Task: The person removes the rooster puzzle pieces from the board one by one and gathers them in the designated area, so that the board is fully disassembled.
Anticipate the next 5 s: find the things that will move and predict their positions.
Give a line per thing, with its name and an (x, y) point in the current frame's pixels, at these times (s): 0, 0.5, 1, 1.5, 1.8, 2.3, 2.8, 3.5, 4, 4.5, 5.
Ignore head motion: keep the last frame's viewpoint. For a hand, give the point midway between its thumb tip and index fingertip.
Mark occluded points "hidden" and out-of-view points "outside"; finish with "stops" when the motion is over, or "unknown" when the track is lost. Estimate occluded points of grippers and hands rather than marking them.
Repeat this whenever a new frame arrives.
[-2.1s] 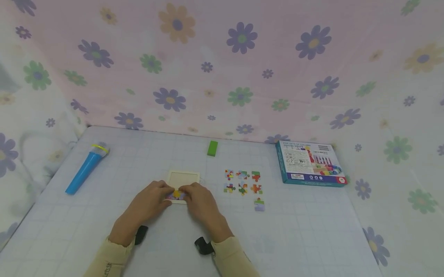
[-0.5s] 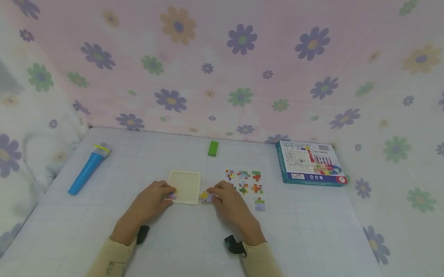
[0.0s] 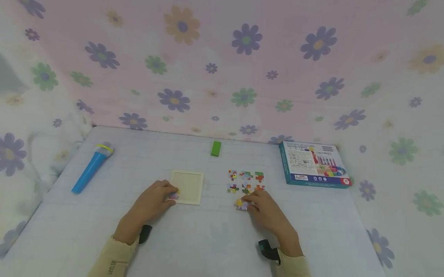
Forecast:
right hand: (249, 204) (253, 206) (253, 206) (251, 208) (251, 208) (252, 207) (253, 207) (252, 207) (252, 205) (242, 203) (218, 201)

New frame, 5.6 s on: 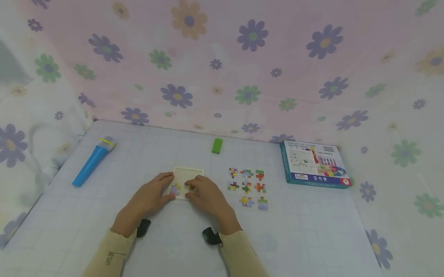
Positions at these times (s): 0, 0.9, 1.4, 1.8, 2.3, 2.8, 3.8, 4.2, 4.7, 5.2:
purple and green puzzle corner piece: (176, 189) (176, 189) (176, 188) (176, 188) (177, 190) (178, 190) (192, 192) (215, 197) (231, 200) (231, 200)
right hand: (189, 191) (180, 191) (178, 190) (178, 190) (180, 191) (180, 191) (196, 193) (220, 198) (234, 200) (237, 202)

